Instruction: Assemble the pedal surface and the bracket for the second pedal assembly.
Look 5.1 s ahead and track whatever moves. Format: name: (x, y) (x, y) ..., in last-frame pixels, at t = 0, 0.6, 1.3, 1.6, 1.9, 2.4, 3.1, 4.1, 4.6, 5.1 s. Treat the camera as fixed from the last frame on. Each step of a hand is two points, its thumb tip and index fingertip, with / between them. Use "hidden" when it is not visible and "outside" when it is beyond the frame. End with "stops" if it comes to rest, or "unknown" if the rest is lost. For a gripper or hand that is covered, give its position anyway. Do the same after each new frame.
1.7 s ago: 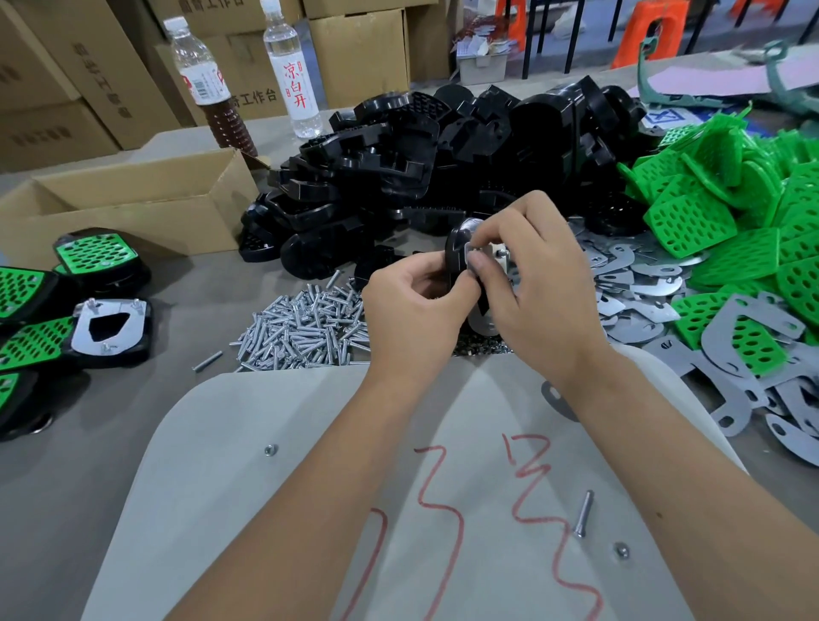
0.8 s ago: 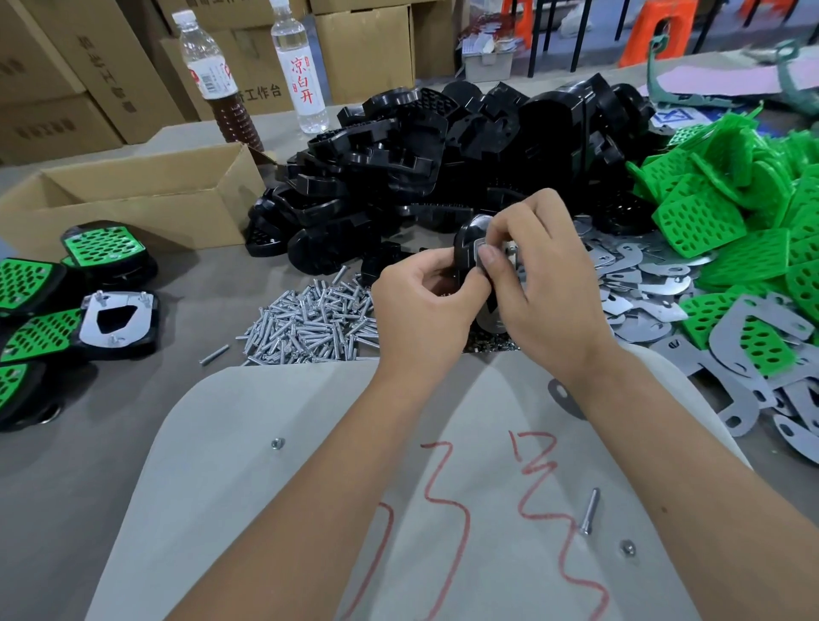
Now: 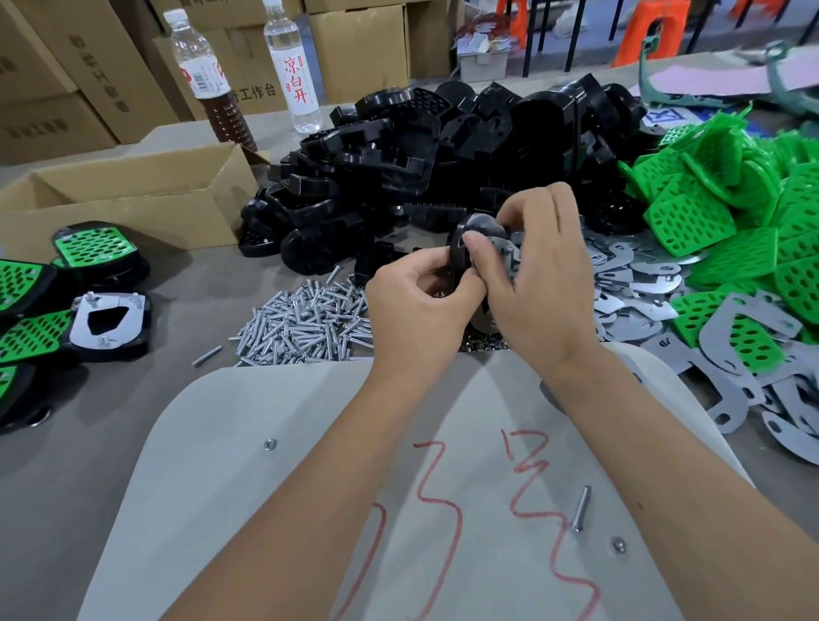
green and black pedal assembly with metal bracket: (468, 248) (470, 247) (465, 249) (467, 249) (465, 254) (465, 254) (477, 244) (455, 238) (419, 241) (380, 235)
left hand: (472, 268)/(481, 265) (472, 269)/(480, 257) (474, 265)/(483, 254) (475, 267)/(485, 259) (474, 265)/(479, 263) (469, 267)/(475, 258) (478, 259)/(476, 231) (459, 257)/(465, 243) (414, 248)/(426, 234) (361, 246)/(363, 249)
right hand: (477, 230)/(506, 226) (490, 235)/(506, 215) (483, 243)/(475, 228) (488, 225)/(485, 229) (485, 251)/(484, 246) (489, 246)/(484, 246) (512, 218)/(503, 265) (485, 236)/(484, 246) (472, 244)/(482, 265) (435, 327)/(433, 327)

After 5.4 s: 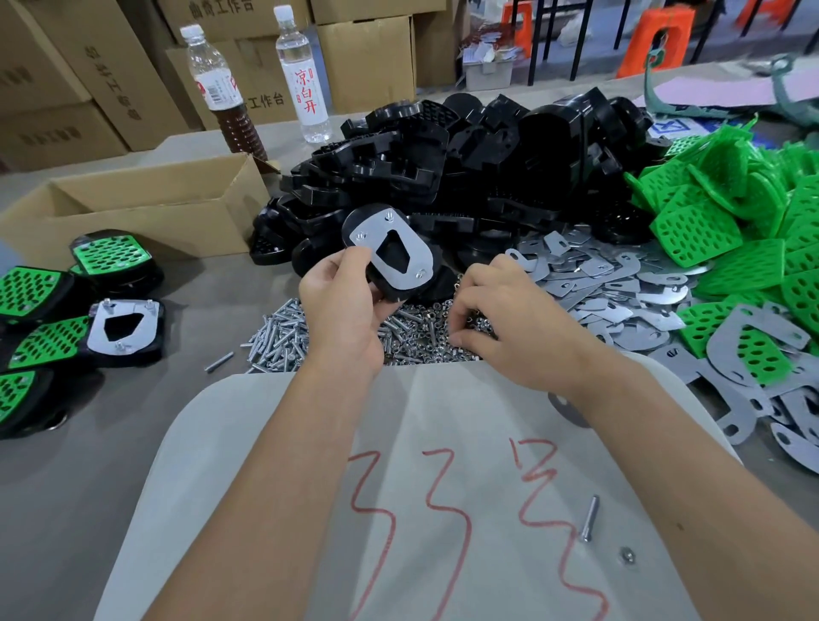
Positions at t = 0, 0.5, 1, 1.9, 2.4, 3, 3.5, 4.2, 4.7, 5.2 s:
green and black pedal assembly with metal bracket: (393, 251) (422, 253) (425, 248) (432, 248) (433, 247) (436, 244) (436, 251) (428, 252) (426, 252) (436, 253)
small metal nut: hidden hidden (484, 241) (463, 264) (458, 276) (458, 275) (462, 277) hidden hidden hidden
left hand: (370, 252)/(374, 255) (424, 269)/(409, 253) (426, 265)/(421, 253) (442, 271)/(417, 242) (440, 271)/(415, 245) (444, 271)/(417, 242) (446, 275)/(419, 253) (435, 271)/(409, 254) (430, 269)/(405, 256) (447, 275)/(417, 254)
right hand: (448, 334)/(454, 339) (487, 258)/(486, 252) (490, 260)/(483, 235) (470, 272)/(467, 259) (461, 285)/(458, 274) (459, 283)/(465, 273) (464, 283)/(468, 280) (503, 240)/(505, 300) (524, 223)/(488, 274) (467, 281)/(465, 274)

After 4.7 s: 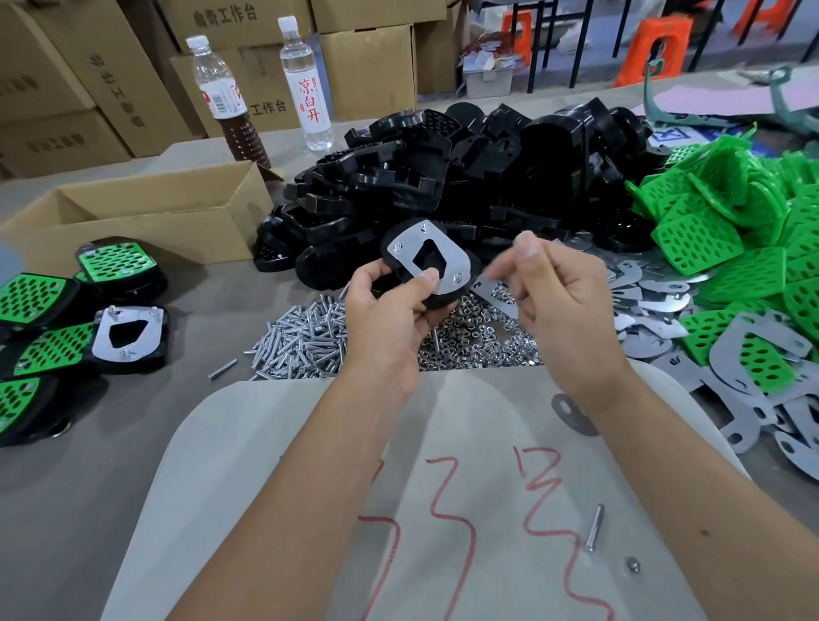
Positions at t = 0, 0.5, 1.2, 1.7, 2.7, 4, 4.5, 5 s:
green and black pedal assembly with metal bracket: (430, 260) (439, 261) (442, 258) (438, 259) (443, 256) (435, 253) (460, 248) (468, 276)
left hand: (434, 277)/(409, 264) (451, 283)/(421, 262) (460, 283)/(419, 264) (457, 282)/(416, 267) (458, 277)/(420, 265) (424, 250)/(416, 256) (448, 261)/(432, 263) (453, 284)/(440, 270)
right hand: (528, 233)/(492, 282) (471, 289)/(469, 282) (478, 273)/(489, 293) (472, 277)/(468, 281) (478, 267)/(489, 285) (459, 296)/(456, 267) (495, 265)/(479, 270) (482, 278)/(483, 272)

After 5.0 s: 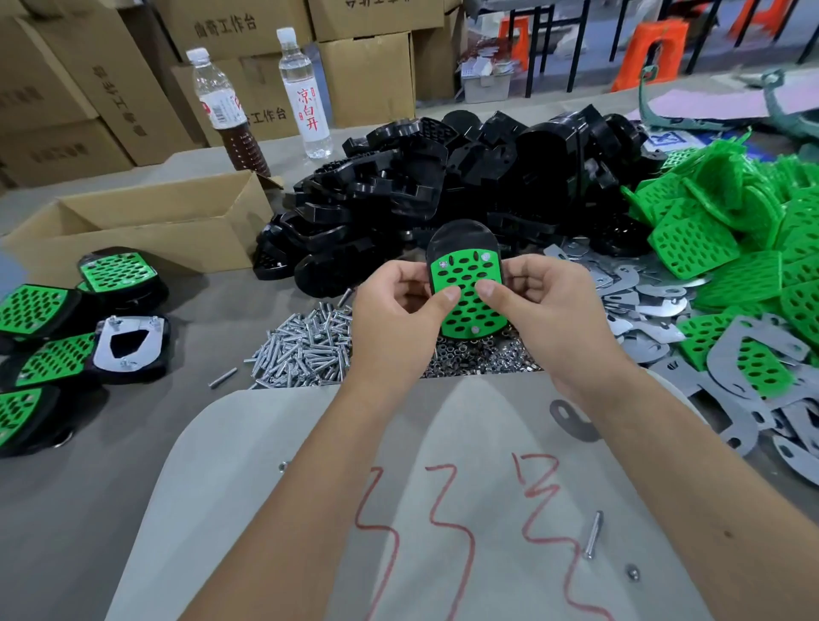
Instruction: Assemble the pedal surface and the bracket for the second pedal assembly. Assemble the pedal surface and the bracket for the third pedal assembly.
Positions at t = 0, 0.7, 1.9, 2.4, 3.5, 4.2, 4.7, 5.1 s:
green and black pedal assembly with metal bracket: (466, 282) (380, 290) (196, 290) stops
black plastic pedal base: hidden hidden (422, 295) (597, 272) (469, 292) (468, 290) (478, 282) (466, 270)
green perforated pedal plate: hidden hidden hidden (681, 235) (521, 281) (525, 271) (552, 251) (509, 277)
left hand: (450, 290)/(437, 277) (265, 236)/(272, 241) (415, 316)/(426, 274) (589, 235)/(579, 252) (445, 261)/(453, 274) (441, 265)/(447, 276) (443, 268)/(447, 272) (439, 272)/(461, 263)
right hand: (479, 285)/(480, 278) (372, 279)/(371, 293) (416, 273)/(434, 240) (662, 272)/(691, 223) (510, 278)/(513, 251) (511, 270)/(527, 254) (535, 264)/(550, 252) (511, 275)/(518, 244)

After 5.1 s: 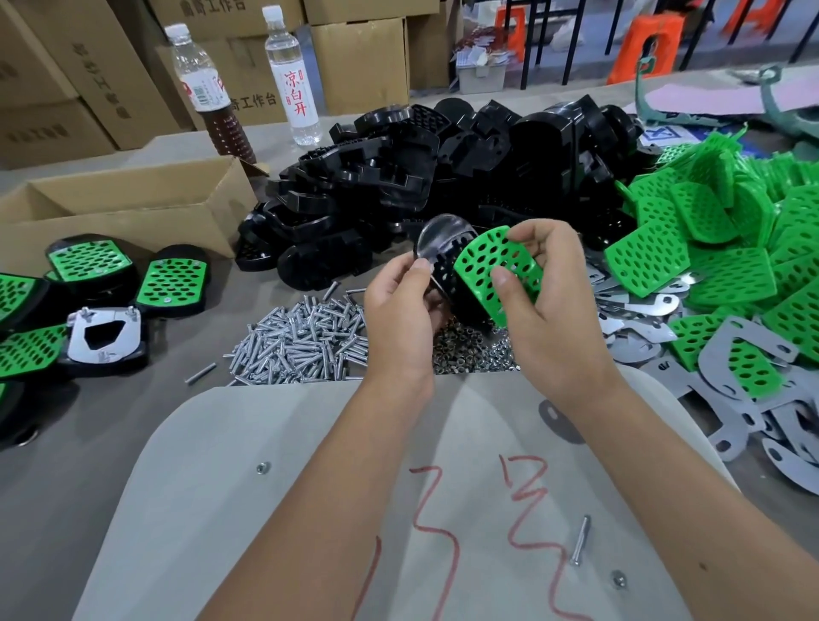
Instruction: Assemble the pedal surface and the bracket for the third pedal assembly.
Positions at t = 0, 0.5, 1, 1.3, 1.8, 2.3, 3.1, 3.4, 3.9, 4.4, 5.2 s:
black plastic pedal base: (454, 265) (461, 282) (463, 285) (466, 280) (472, 281) (468, 284) (455, 271) (463, 287) (459, 286) (452, 288) (451, 292)
green perforated pedal plate: (499, 273) (483, 291) (497, 287) (515, 280) (489, 277) (487, 283) (472, 270) (479, 285) (473, 285) (466, 287) (461, 290)
left hand: (427, 267)/(449, 258) (420, 255)/(452, 273) (420, 264)/(436, 266) (426, 272)/(442, 259) (434, 273)/(448, 258) (457, 282)/(443, 266) (447, 275)/(426, 257) (456, 290)/(441, 274) (452, 275)/(449, 266) (450, 270)/(451, 272) (445, 265)/(451, 266)
right hand: (501, 271)/(508, 239) (475, 291)/(478, 256) (499, 274)/(495, 243) (526, 258)/(529, 240) (479, 278)/(496, 237) (475, 284)/(512, 245) (496, 254)/(486, 262) (498, 270)/(487, 275) (498, 263)/(476, 266) (493, 267)/(509, 265) (493, 267)/(468, 276)

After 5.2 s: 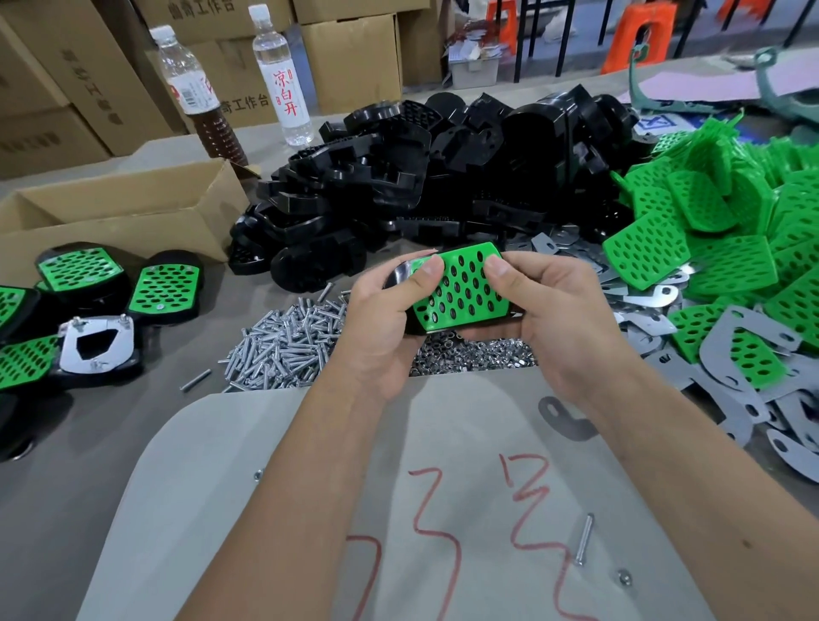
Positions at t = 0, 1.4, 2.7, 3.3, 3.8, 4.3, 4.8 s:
black plastic pedal base: (448, 289) (465, 310) (454, 306) (470, 278) (488, 291) (483, 283) (485, 277)
green perforated pedal plate: (458, 287) (472, 309) (458, 298) (477, 270) (497, 286) (495, 280) (496, 275)
left hand: (441, 262)/(447, 262) (460, 253)/(451, 268) (431, 245)/(446, 282) (440, 269)/(442, 267) (458, 261)/(468, 278) (458, 280)/(470, 280) (457, 275)/(468, 267)
right hand: (489, 263)/(465, 272) (475, 263)/(460, 256) (490, 257)/(466, 284) (523, 257)/(493, 251) (535, 224)/(503, 281) (541, 224)/(519, 275) (539, 210)/(538, 286)

